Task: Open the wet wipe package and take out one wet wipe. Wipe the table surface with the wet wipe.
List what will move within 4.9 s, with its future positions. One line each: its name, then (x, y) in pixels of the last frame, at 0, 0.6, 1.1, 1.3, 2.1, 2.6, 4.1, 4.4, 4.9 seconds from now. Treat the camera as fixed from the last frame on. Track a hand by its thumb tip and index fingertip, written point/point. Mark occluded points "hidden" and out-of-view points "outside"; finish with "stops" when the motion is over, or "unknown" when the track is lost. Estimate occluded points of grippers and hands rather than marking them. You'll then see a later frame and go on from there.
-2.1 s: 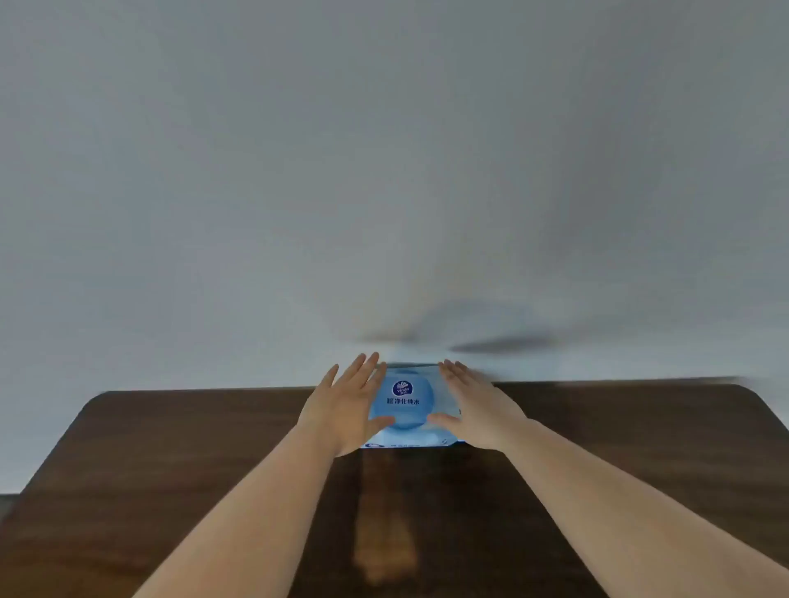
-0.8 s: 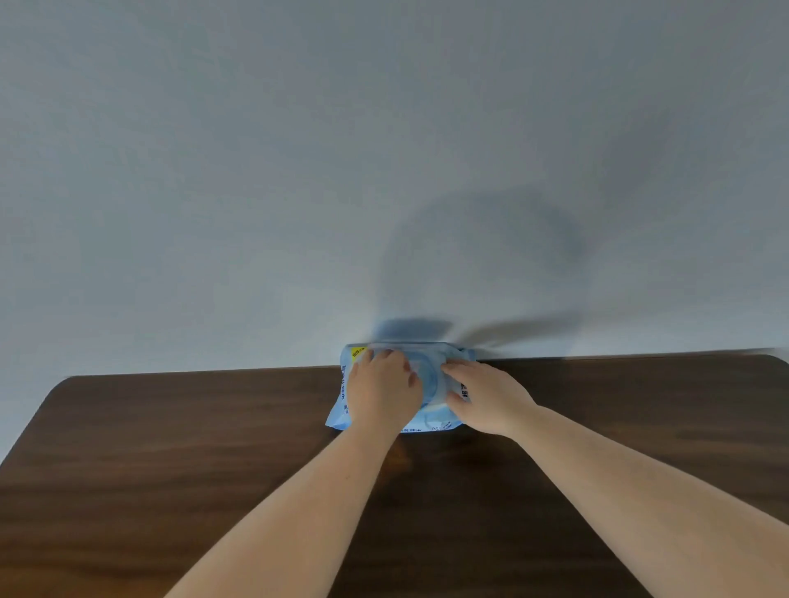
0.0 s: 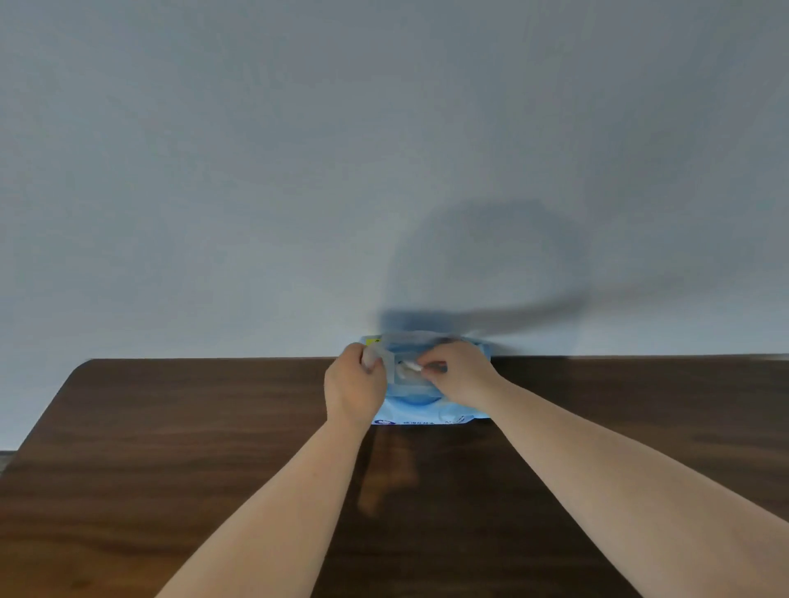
white wet wipe: (412, 366) (411, 371) (312, 327) (271, 397) (197, 509) (185, 452) (151, 507) (328, 506) (646, 528)
left hand: (372, 360)/(371, 365) (370, 358)/(366, 365) (314, 377)/(314, 383) (241, 414)/(248, 414) (179, 500)/(195, 501) (130, 485)/(142, 464) outside (230, 582)/(188, 519) (541, 585)/(508, 495)
right hand: (423, 365)/(416, 362) (416, 361)/(421, 346) (342, 314)/(333, 310) (292, 372)/(288, 366) (186, 474)/(191, 448) (229, 465)/(222, 467) (114, 534)/(160, 462) (299, 521)/(336, 455) (617, 523)/(663, 491)

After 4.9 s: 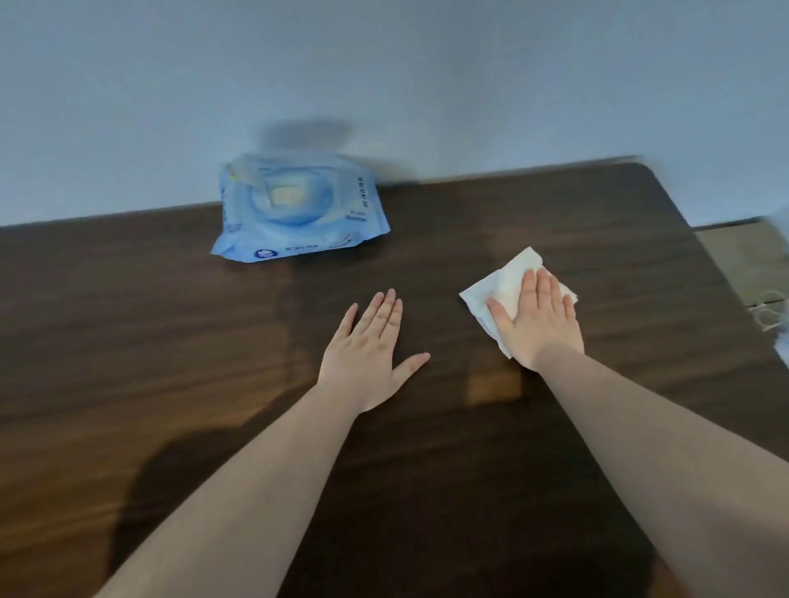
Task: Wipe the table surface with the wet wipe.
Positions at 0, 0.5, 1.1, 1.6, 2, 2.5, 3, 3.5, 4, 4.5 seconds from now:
white wet wipe: (517, 300) (655, 278) (613, 268) (359, 304) (166, 329) outside outside (261, 320) (531, 276) (673, 279)
left hand: (428, 347)/(400, 290) (554, 336)/(526, 275) (552, 337)/(525, 276) (251, 379)/(189, 327) outside outside outside (38, 485)/outside (403, 330)/(374, 278) (476, 324)/(451, 270)
right hand: (493, 298)/(532, 271) (635, 268)/(678, 259) (595, 265)/(627, 246) (340, 313)/(357, 265) (137, 348)/(160, 290) outside outside (231, 333)/(256, 277) (507, 274)/(541, 248) (650, 269)/(690, 260)

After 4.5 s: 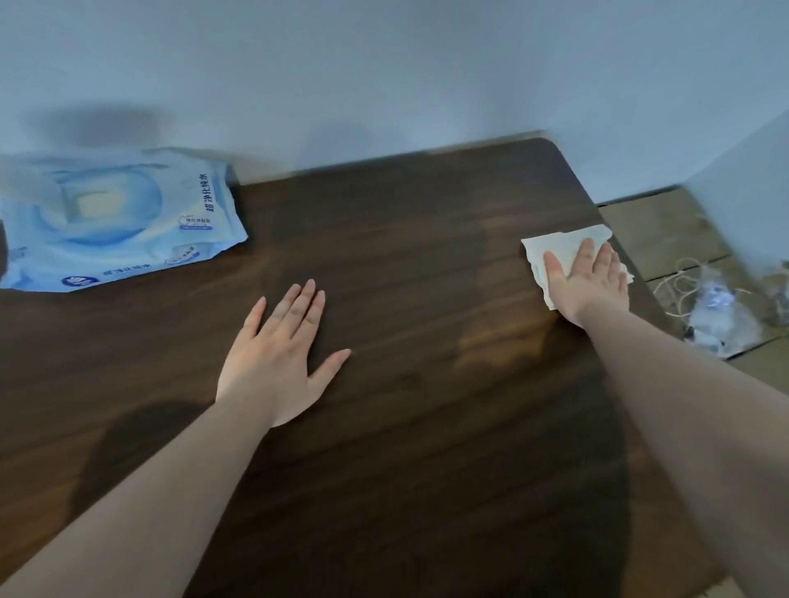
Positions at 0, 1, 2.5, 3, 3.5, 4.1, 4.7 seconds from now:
white wet wipe: (573, 264) (272, 379) outside (336, 405) (596, 353) (619, 331) (344, 425)
left hand: (347, 342)/(319, 279) (3, 540)/outside outside (169, 563)/(85, 485) (505, 446)/(473, 363) (508, 446)/(476, 363) (100, 597)/(22, 529)
right hand: (549, 255)/(590, 241) (241, 397)/(270, 323) outside (304, 423)/(343, 352) (576, 351)/(618, 322) (597, 325)/(639, 302) (317, 446)/(342, 369)

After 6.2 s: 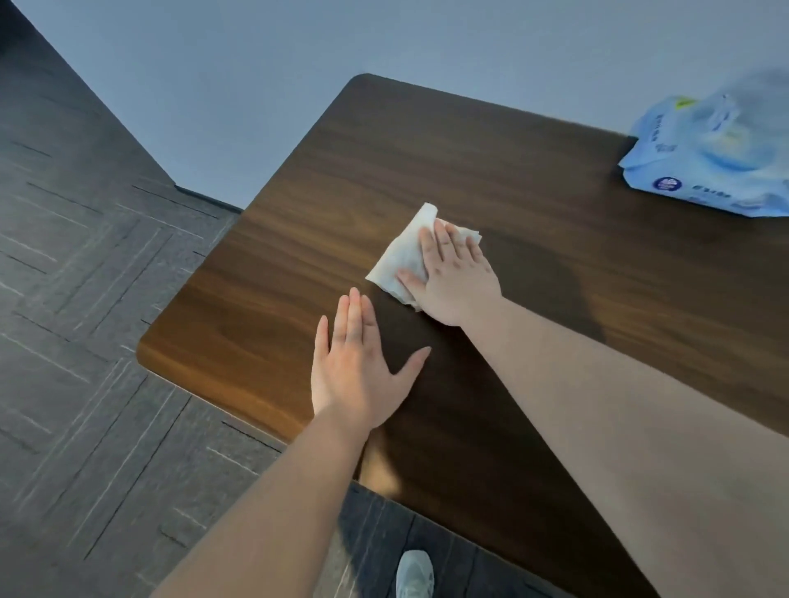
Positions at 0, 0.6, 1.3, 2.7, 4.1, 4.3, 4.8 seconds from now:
white wet wipe: (422, 255) outside outside outside (299, 270) (365, 298) (665, 409)
left hand: (426, 344)/(364, 290) (722, 432)/(691, 352) outside (605, 440)/(548, 351) (366, 383)/(302, 319) (368, 384)/(299, 321) (492, 400)/(450, 329)
right hand: (402, 267)/(427, 225) outside outside (767, 478)/outside (282, 288)/(298, 240) (345, 314)/(364, 264) (637, 416)/(678, 368)

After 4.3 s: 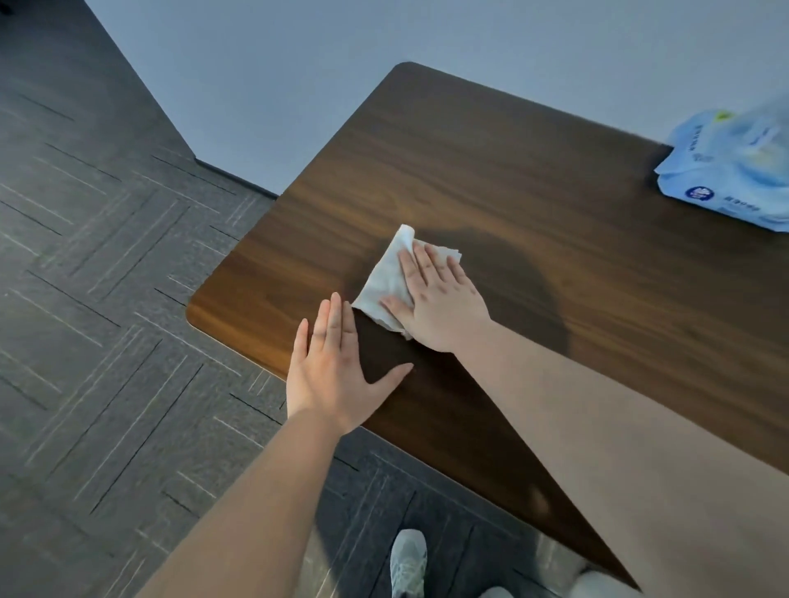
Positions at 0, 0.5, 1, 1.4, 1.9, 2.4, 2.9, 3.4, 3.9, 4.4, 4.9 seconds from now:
white wet wipe: (406, 279) (685, 402) outside outside outside outside (477, 313) (356, 280) (362, 350) (596, 461) outside
left hand: (409, 358)/(344, 294) (529, 379)/(489, 312) outside outside outside (601, 437)/(558, 346) (340, 341)/(305, 284) (334, 344)/(292, 277) (329, 351)/(295, 285) (479, 395)/(465, 318) outside
right hand: (387, 292)/(406, 246) (659, 406)/(699, 366) outside outside outside outside (454, 320)/(487, 277) (325, 289)/(362, 245) (337, 366)/(367, 306) (564, 471)/(616, 412) outside

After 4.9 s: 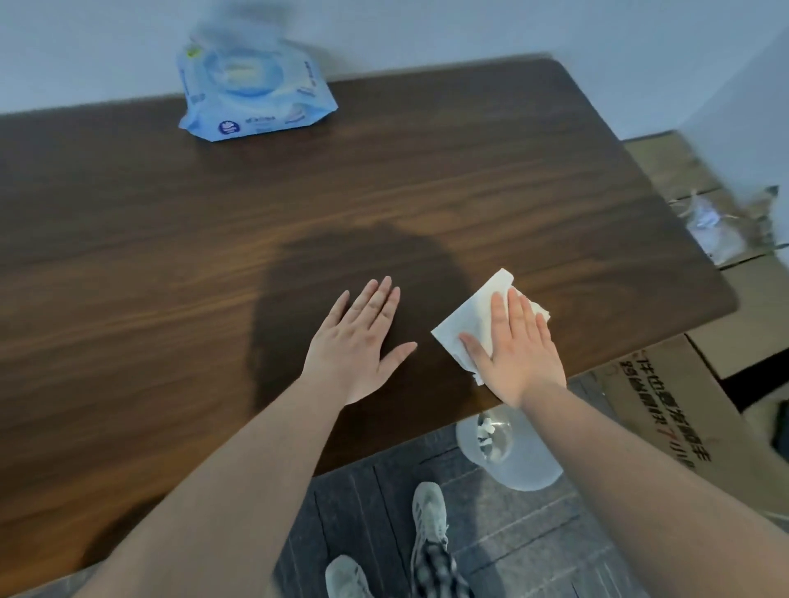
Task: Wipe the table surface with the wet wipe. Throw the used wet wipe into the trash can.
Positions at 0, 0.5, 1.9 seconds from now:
white wet wipe: (489, 324) (662, 298) (628, 389)
left hand: (414, 334)/(394, 277) (613, 293)/(598, 242) (730, 324)/(718, 277)
right hand: (462, 331)/(498, 288) (642, 293)/(677, 276) (637, 398)/(629, 402)

